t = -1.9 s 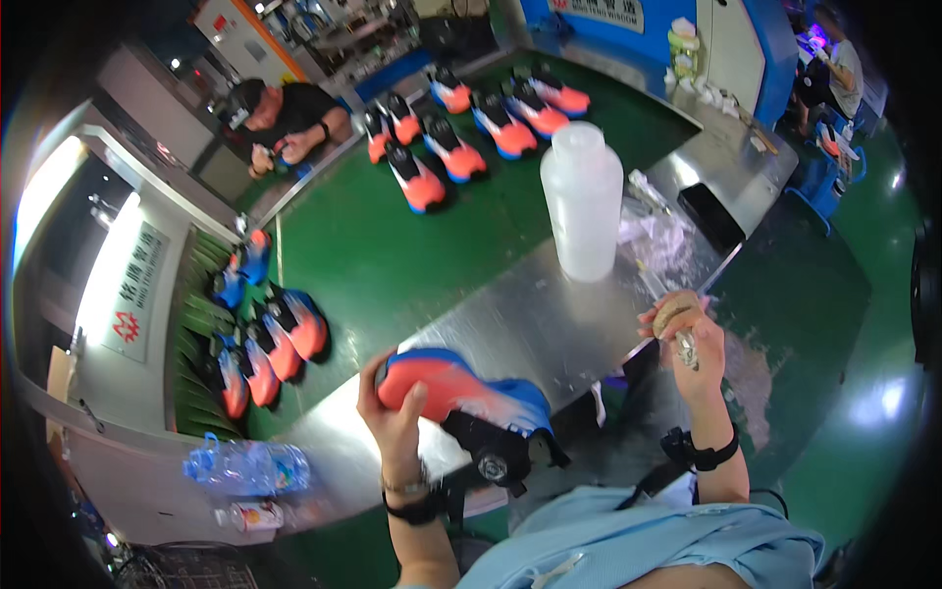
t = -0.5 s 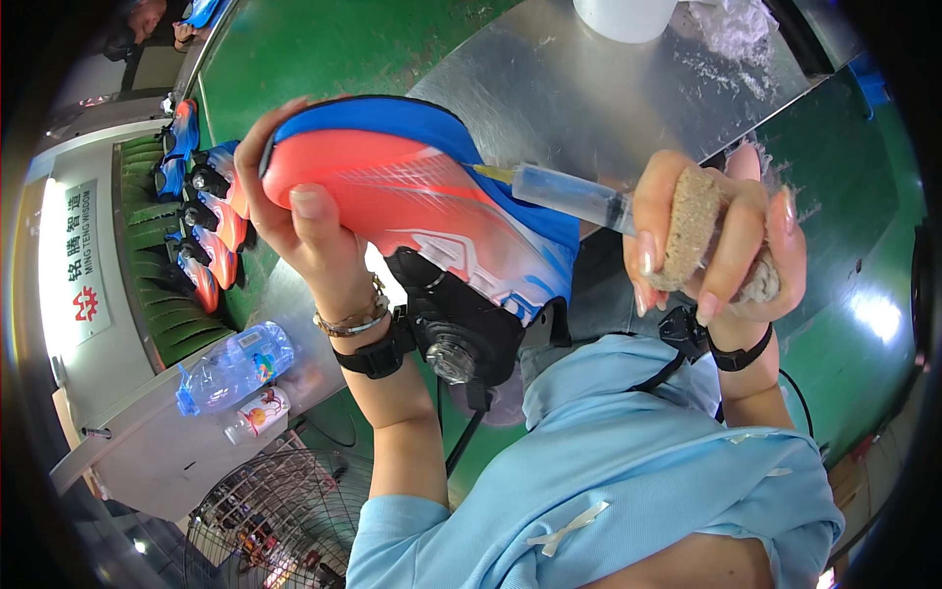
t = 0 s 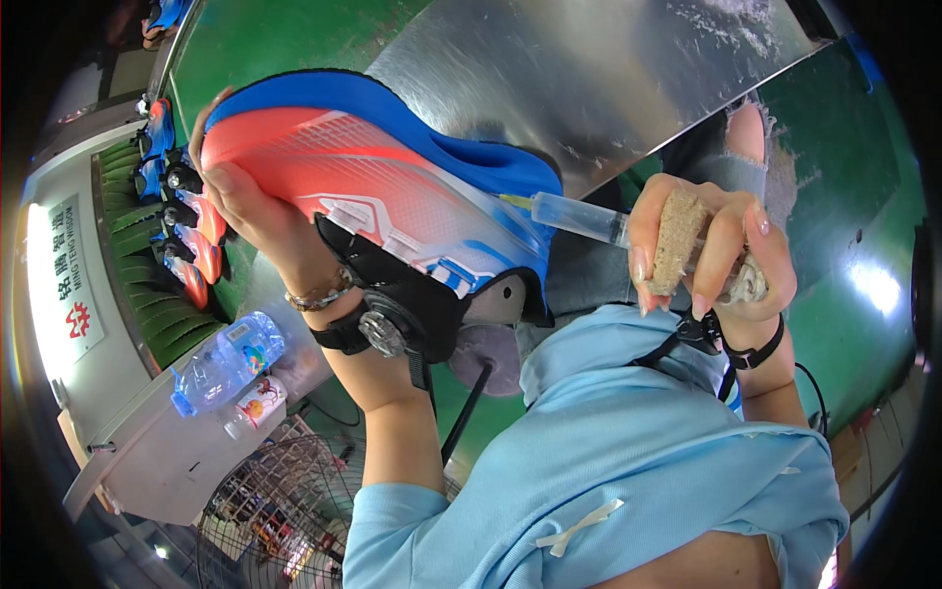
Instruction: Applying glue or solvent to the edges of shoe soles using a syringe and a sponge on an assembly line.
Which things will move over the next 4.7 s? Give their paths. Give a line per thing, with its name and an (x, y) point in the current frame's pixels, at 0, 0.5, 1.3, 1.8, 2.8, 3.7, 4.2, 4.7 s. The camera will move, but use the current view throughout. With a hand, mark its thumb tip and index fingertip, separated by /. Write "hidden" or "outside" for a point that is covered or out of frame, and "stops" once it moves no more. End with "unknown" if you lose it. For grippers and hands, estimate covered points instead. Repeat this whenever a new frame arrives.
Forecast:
clear syringe with yellow needle: (578, 218) (602, 215) (550, 170) (565, 219) (737, 224) (710, 189) (685, 183) (723, 165)
tan sponge: (677, 240) (683, 247) (607, 195) (642, 245) (804, 339) (755, 314) (719, 293) (737, 282)
coral and blue sneaker: (386, 214) (387, 207) (433, 212) (484, 232) (517, 178) (487, 92) (464, 70) (453, 82)
left hand: (200, 163)/(221, 105) (213, 169)/(239, 135) (384, 321)/(402, 307) (508, 342)/(508, 292) (631, 195)/(623, 127) (585, 88)/(607, 80) (563, 77)/(596, 73) (558, 81)/(583, 78)
right hand: (764, 198)/(709, 314) (770, 216)/(710, 311) (691, 170)/(622, 243) (737, 204)/(682, 290) (889, 385)/(780, 418) (815, 390)/(728, 363) (734, 367)/(690, 334) (734, 363)/(697, 312)

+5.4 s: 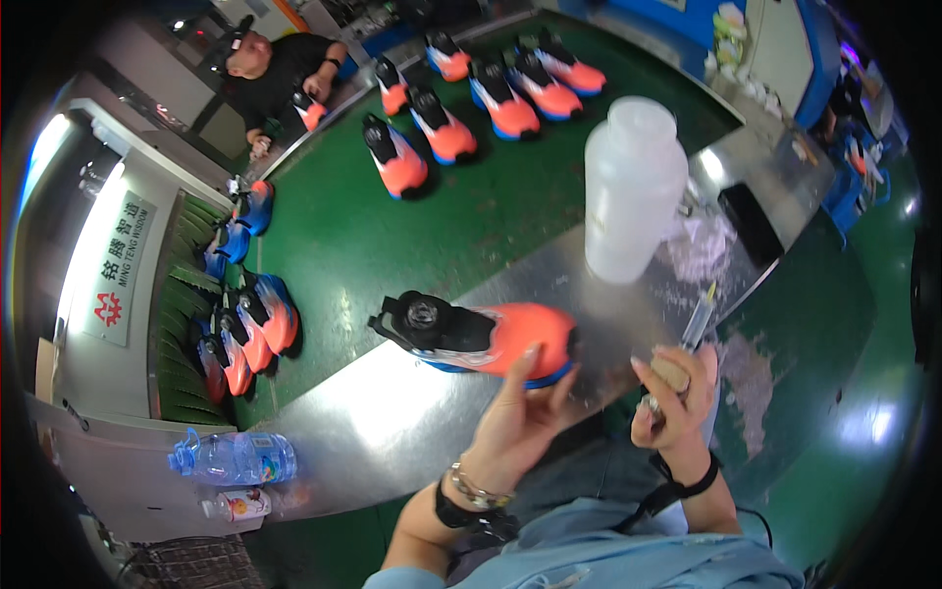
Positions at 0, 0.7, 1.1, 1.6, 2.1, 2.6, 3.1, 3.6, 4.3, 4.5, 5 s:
clear syringe with yellow needle: (698, 324) (674, 324) (622, 357) (607, 372) (607, 365) (666, 326) (716, 283) (737, 292) (715, 285) (721, 290) (722, 337)
tan sponge: (670, 374) (652, 369) (621, 401) (613, 413) (619, 398) (681, 354) (708, 313) (739, 324) (716, 307) (722, 319) (752, 386)
coral and blue sneaker: (478, 337) (285, 298) stops
coral and blue sneaker: (395, 156) (395, 156) (395, 156) (395, 156) (395, 156) (395, 156) (395, 156) (380, 176) (492, 428) (477, 425) (580, 445)
left hand: (530, 350)/(554, 347) (436, 349)/(447, 339) (590, 420)/(585, 400) (578, 430)/(579, 424) (579, 404)/(582, 408) (480, 310)/(490, 315) (419, 210)/(419, 212) (358, 193)/(366, 196) (386, 460)/(392, 452) (371, 414)/(372, 394) (525, 414)/(511, 347)
right hand: (648, 404)/(648, 365) (630, 391)/(628, 378) (595, 437)/(584, 413) (592, 448)/(577, 432) (603, 433)/(589, 410) (668, 375)/(653, 357) (705, 331)/(708, 295) (760, 349)/(749, 302) (740, 327)/(713, 289) (737, 334)/(722, 298) (831, 409)/(774, 365)

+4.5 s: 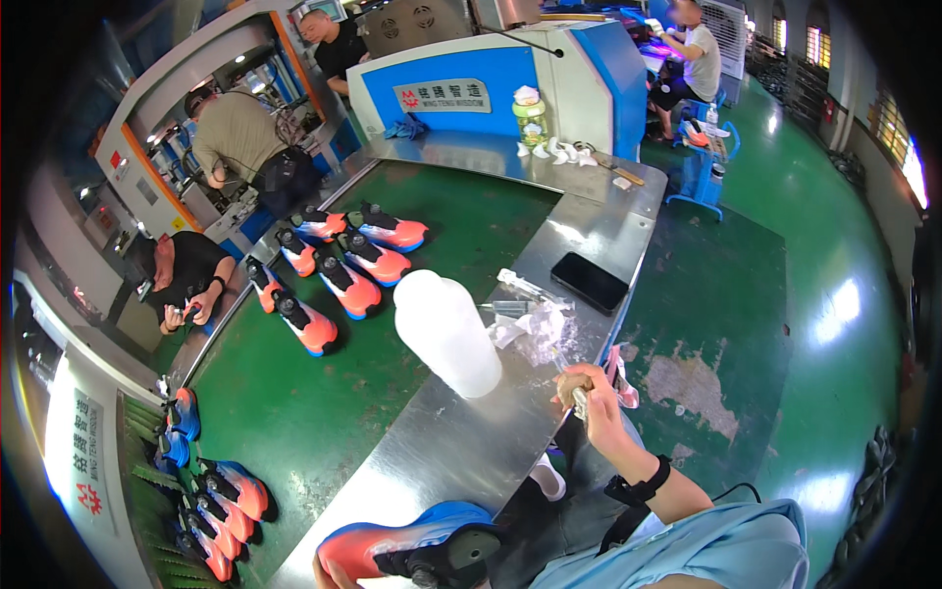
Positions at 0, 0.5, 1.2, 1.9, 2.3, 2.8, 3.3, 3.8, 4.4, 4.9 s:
clear syringe with yellow needle: (562, 367) (537, 416) (486, 508) (466, 506) (499, 516) (490, 500) (477, 500) (495, 518) (557, 488) (542, 488)
tan sponge: (574, 387) (583, 437) (552, 498) (510, 503) (541, 510) (523, 505) (510, 504) (533, 516) (603, 495) (580, 509)
coral and blue sneaker: (412, 548) (414, 526) (376, 525) (402, 508) (405, 525) (404, 519) (433, 543) (452, 535) (456, 514) (447, 506)
left hand: (332, 564)/(329, 550) (410, 523)/(388, 484) (445, 531)/(405, 483) (327, 479)/(323, 452) (299, 489)/(310, 467) (310, 513)/(328, 511) outside outside/(505, 559) (521, 521)/(517, 483) (501, 488)/(503, 458)
right hand: (592, 391)/(570, 370) (674, 409)/(592, 412) (592, 468)/(564, 492) (550, 463)/(532, 532) (575, 465)/(561, 535) (558, 469)/(543, 526) (546, 473)/(535, 524) (563, 487)/(550, 530) (627, 463)/(626, 530) (615, 496)/(587, 544)

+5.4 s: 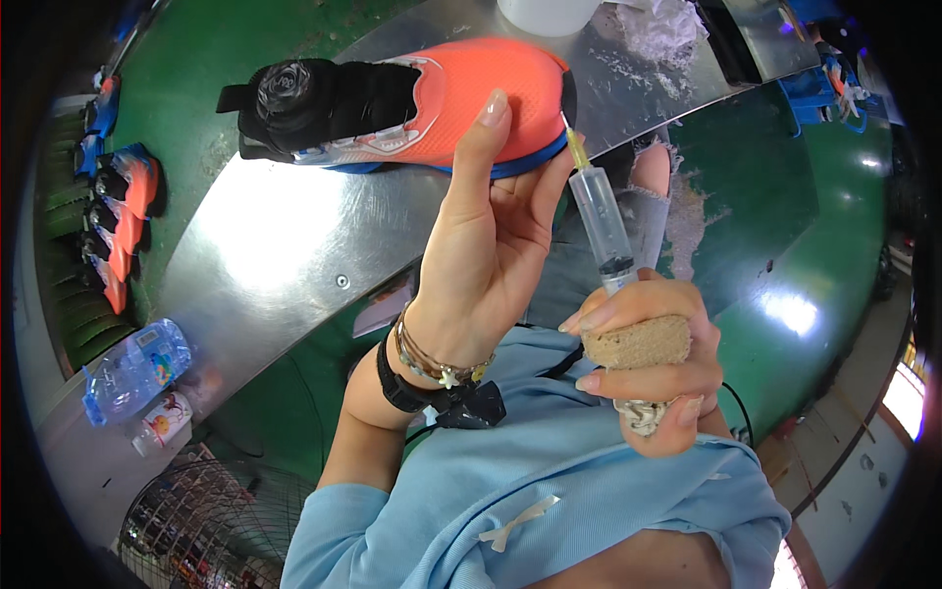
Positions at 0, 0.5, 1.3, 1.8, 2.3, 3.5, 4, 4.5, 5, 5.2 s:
clear syringe with yellow needle: (602, 224) (737, 162) (680, 93) (653, 79) (672, 82) (222, 174) (273, 91) (348, 144) (411, 207) (422, 197)
tan sponge: (637, 343) (746, 254) (710, 104) (685, 97) (690, 100) (547, 241) (485, 97) (448, 165) (493, 224) (500, 222)
coral and blue sneaker: (405, 107) (287, 62) (136, 145) stops
coral and blue sneaker: hidden outside outside outside (278, 299) (274, 235) (260, 200) (255, 167) (278, 181) (282, 173)
left hand: (494, 113)/(528, 115) (311, 73)/(375, 67) outside (230, 35)/(237, 46) (293, 366)/(303, 341) (222, 182)/(182, 110) (219, 135)/(196, 75) (177, 127)/(166, 91) (167, 134)/(158, 116) (160, 124)/(146, 111)
right hand: (685, 402)/(603, 374) (777, 335)/(696, 286) (715, 129)/(683, 128) (693, 120)/(658, 107) (687, 120)/(659, 111) unknown

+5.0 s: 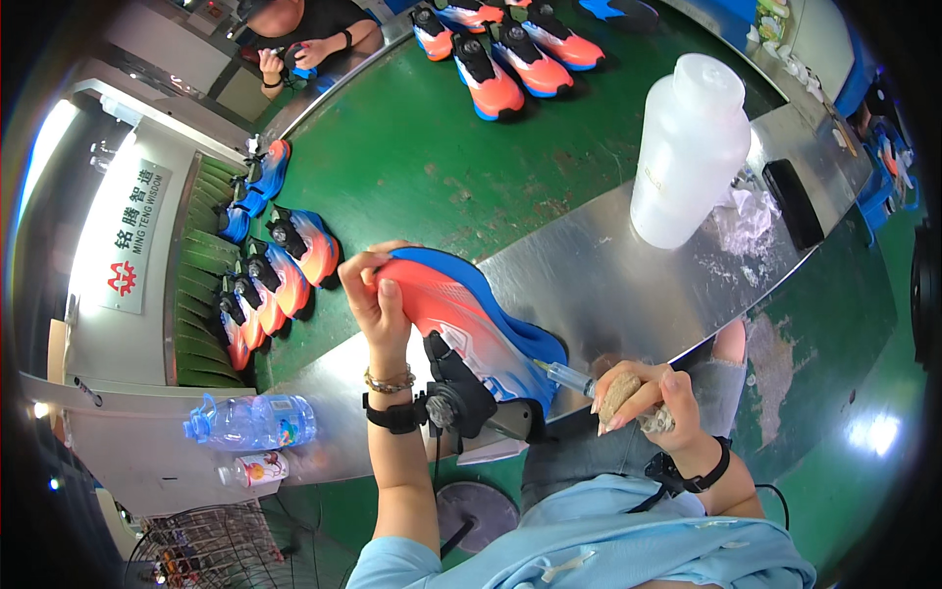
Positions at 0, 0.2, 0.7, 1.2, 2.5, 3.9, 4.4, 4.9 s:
clear syringe with yellow needle: (571, 380) (578, 374) (580, 353) (567, 351) (675, 389) (754, 297) (747, 262) (752, 267)
tan sponge: (620, 396) (624, 394) (617, 374) (599, 371) (720, 432) (758, 345) (753, 291) (760, 305)
coral and blue sneaker: (471, 339) (462, 328) (455, 320) (472, 367) (543, 348) (360, 226) (317, 241) (317, 241)
left hand: (392, 276)/(377, 254) (376, 260)/(356, 237) (367, 260)/(359, 253) (401, 421)/(399, 404) (606, 370)/(618, 320) (372, 240)/(391, 239) unknown
right hand: (671, 371)/(613, 423) (676, 370)/(620, 423) (666, 355)/(614, 404) (650, 348)/(610, 402) (792, 418)/(715, 483) (776, 374)/(737, 377) (782, 303)/(744, 312) (791, 323)/(747, 329)

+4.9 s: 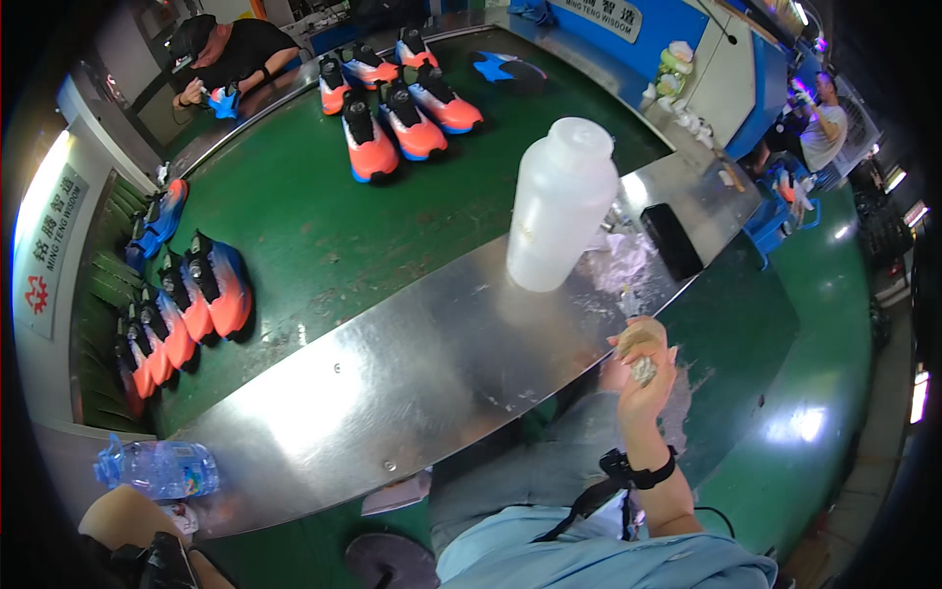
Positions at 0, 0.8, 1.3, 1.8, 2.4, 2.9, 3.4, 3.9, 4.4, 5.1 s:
clear syringe with yellow needle: (630, 305) (613, 297) hidden hidden hidden hidden hidden (594, 324) (501, 421) (481, 395)
tan sponge: (640, 337) (623, 317) (606, 316) (611, 311) (608, 331) (611, 325) (620, 324) (631, 361) (604, 439) (556, 417)
coral and blue sneaker: (368, 138) (368, 138) (368, 138) (368, 138) (366, 143) (343, 222) (362, 473) (393, 428) (416, 426) (388, 402)
right hand: (673, 349)/(629, 360) (649, 320)/(614, 335) (620, 316)/(595, 328) (617, 318)/(594, 328) (612, 340)/(593, 345) (612, 338)/(591, 339) (634, 334)/(605, 328) (694, 370)/(632, 390) (689, 425)/(628, 500) (632, 390)/(577, 469)

